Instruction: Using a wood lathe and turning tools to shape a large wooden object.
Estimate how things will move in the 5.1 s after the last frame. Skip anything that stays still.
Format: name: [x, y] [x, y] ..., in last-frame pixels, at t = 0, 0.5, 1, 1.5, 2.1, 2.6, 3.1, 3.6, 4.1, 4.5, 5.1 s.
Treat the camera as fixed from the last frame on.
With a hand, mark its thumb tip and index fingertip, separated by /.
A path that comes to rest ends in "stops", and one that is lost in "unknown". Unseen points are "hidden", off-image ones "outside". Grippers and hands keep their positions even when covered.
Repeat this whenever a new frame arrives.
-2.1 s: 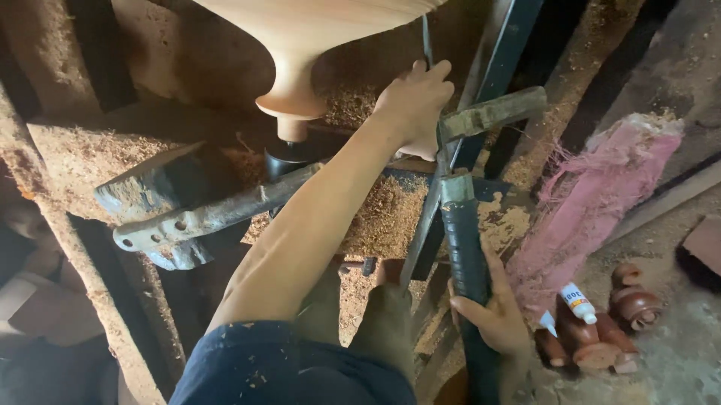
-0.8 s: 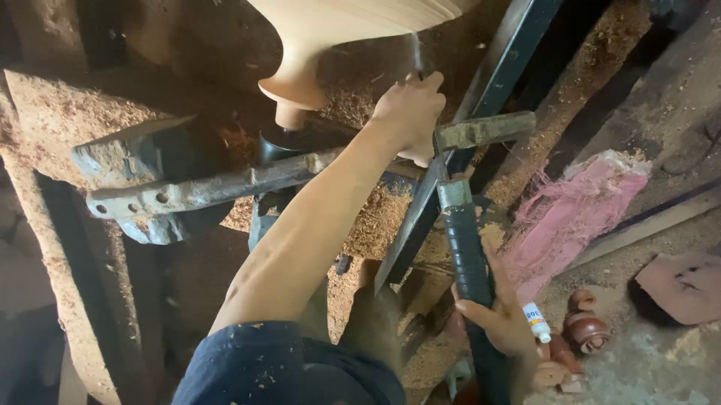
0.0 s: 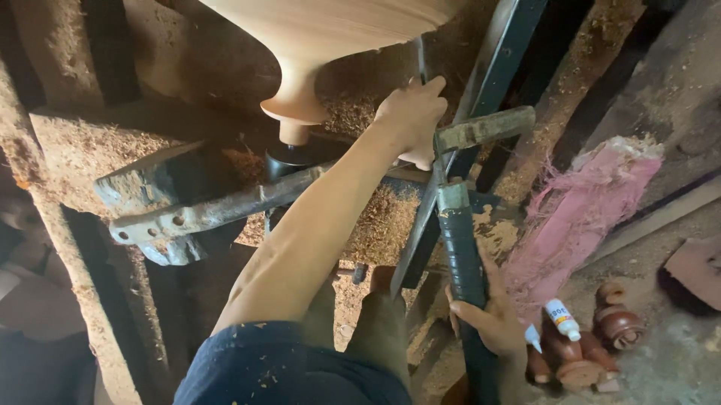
long turning chisel with black handle: [455, 223] [467, 218] [485, 210] [493, 210] [480, 218] [458, 218] [459, 216] [475, 210] [485, 206] [492, 197] [505, 189]
left hand: [419, 165]/[426, 122] [418, 166]/[426, 122] [430, 165]/[429, 127] [432, 165]/[432, 134] [427, 165]/[427, 135] [420, 167]/[422, 132] [418, 163]/[422, 129] [423, 160]/[423, 131] [430, 160]/[428, 128] [433, 156]/[430, 126] [440, 153]/[435, 125]
right hand: [454, 307]/[477, 243] [477, 302]/[492, 237] [502, 297]/[511, 228] [520, 295]/[523, 224] [494, 302]/[502, 236] [463, 306]/[479, 242] [463, 304]/[480, 239] [489, 298]/[496, 235] [508, 290]/[510, 223] [523, 280]/[520, 213] [543, 272]/[533, 203]

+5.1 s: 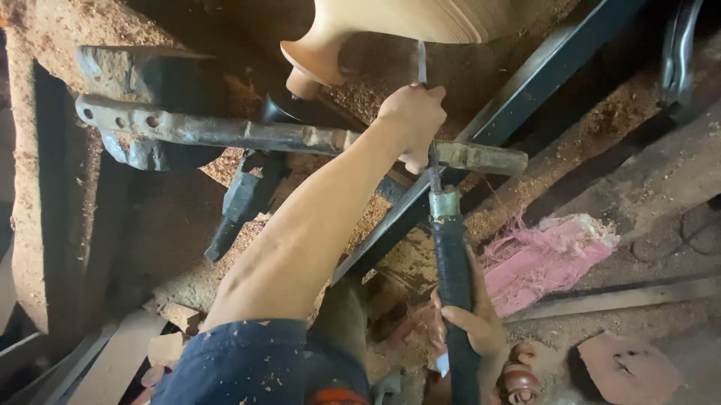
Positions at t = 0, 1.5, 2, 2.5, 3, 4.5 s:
long turning chisel with black handle: [447, 225] [409, 224] [402, 222] [409, 221] [419, 223] [433, 231]
left hand: [405, 166]/[413, 138] [390, 161]/[403, 134] [387, 159]/[402, 129] [388, 157]/[403, 129] [392, 157]/[406, 127] [399, 156]/[431, 102]
right hand: [446, 313]/[467, 248] [383, 308]/[421, 256] [366, 302]/[409, 250] [382, 306]/[420, 252] [400, 306]/[432, 250] [424, 330]/[458, 267]

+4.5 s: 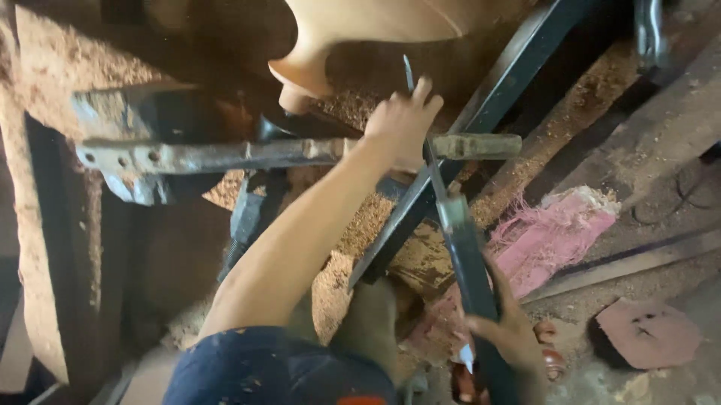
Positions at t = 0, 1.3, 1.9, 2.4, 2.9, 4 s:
long turning chisel with black handle: [456, 227] [426, 220] [441, 213] [437, 215] [429, 215] [454, 207]
left hand: [409, 161]/[431, 104] [391, 134]/[402, 116] [398, 136]/[404, 114] [397, 138]/[404, 114] [392, 138]/[399, 121] [409, 137]/[416, 114]
right hand: [467, 324]/[487, 256] [410, 315]/[447, 255] [442, 310]/[466, 250] [436, 311]/[460, 247] [420, 313]/[448, 252] [464, 305]/[482, 245]

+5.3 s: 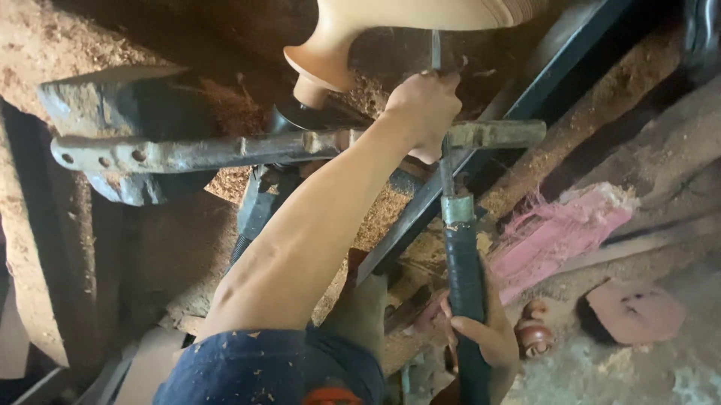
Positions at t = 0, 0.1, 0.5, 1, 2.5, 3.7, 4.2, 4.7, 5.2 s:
long turning chisel with black handle: [460, 225] [456, 226] [443, 230] [425, 230] [448, 222] [489, 199] [574, 242] [565, 248] [581, 252]
left hand: [421, 152]/[429, 123] [419, 151]/[429, 122] [413, 149]/[425, 126] [407, 144]/[421, 127] [411, 142]/[422, 122] [429, 133]/[434, 98] [415, 6]/outside outside [366, 100]/[312, 33]
right hand: [457, 322]/[476, 259] [450, 322]/[471, 261] [427, 326]/[457, 261] [396, 325]/[438, 268] [441, 323]/[463, 255] [509, 288]/[512, 216] [554, 287]/[567, 245] [558, 324]/[581, 286] [565, 315]/[594, 278]

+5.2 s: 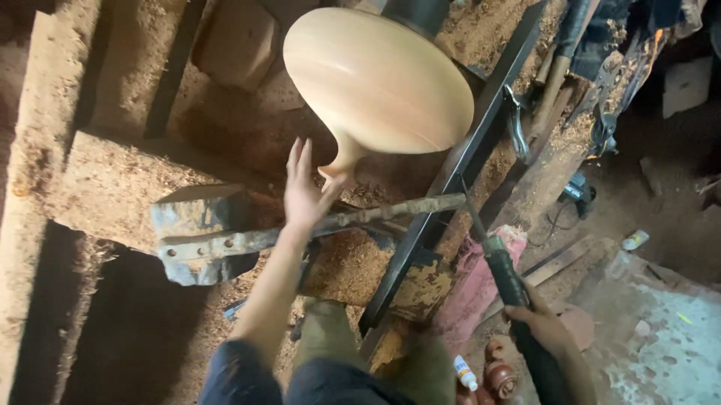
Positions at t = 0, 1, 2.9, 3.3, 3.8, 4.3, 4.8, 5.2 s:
long turning chisel with black handle: [500, 261] [520, 250] [513, 262] [480, 229] [469, 212] [460, 212] stops
metal tool rest bar with holes: [315, 227] [334, 208] [332, 196] [320, 190] stops
left hand: [345, 179]/[303, 141] [325, 200]/[285, 194] [399, 189]/[367, 175] [395, 188]/[423, 150] [412, 176]/[409, 145] [406, 174]/[406, 146] [408, 171]/[408, 144] [412, 170]/[413, 141]
right hand: [506, 307]/[514, 278] [533, 292]/[532, 265] [577, 338]/[562, 303] [517, 279]/[505, 234] [505, 262]/[486, 206] [492, 265]/[478, 212] [486, 270]/[477, 217] [485, 274]/[479, 222]

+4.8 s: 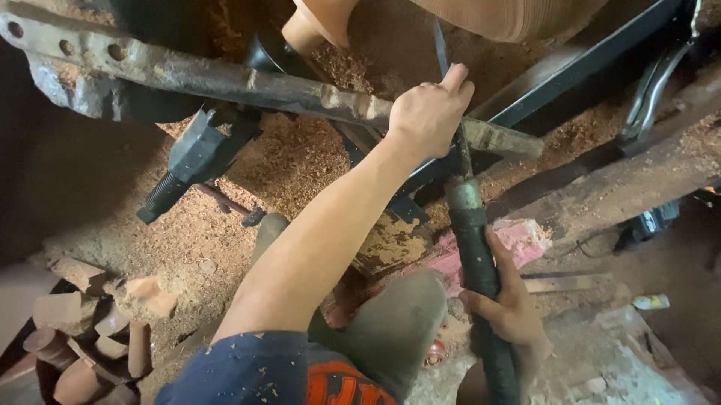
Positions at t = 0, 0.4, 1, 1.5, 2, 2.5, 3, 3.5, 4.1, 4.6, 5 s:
long turning chisel with black handle: [467, 216] [469, 219] [457, 231] [444, 233] [453, 265] [446, 256] [467, 230] [467, 229] [445, 210] [455, 208] [453, 208]
metal tool rest bar with holes: [279, 91] [279, 91] [279, 91] [279, 91] [316, 83] [305, 81] [302, 66] stops
left hand: [438, 133]/[457, 95] [443, 133]/[466, 94] [443, 139]/[470, 104] [441, 144]/[470, 110] [434, 140]/[449, 110] [433, 145]/[412, 102] [425, 119]/[492, 78] [439, 125]/[498, 106] [452, 115]/[480, 89] stops
right hand: [464, 299]/[489, 232] [460, 303]/[489, 239] [439, 309]/[470, 246] [416, 303]/[455, 243] [429, 349]/[470, 299] [432, 332]/[466, 280] [453, 307]/[477, 247] [447, 301]/[484, 240] [422, 276]/[462, 221] [435, 279]/[468, 226] [435, 280]/[471, 226]

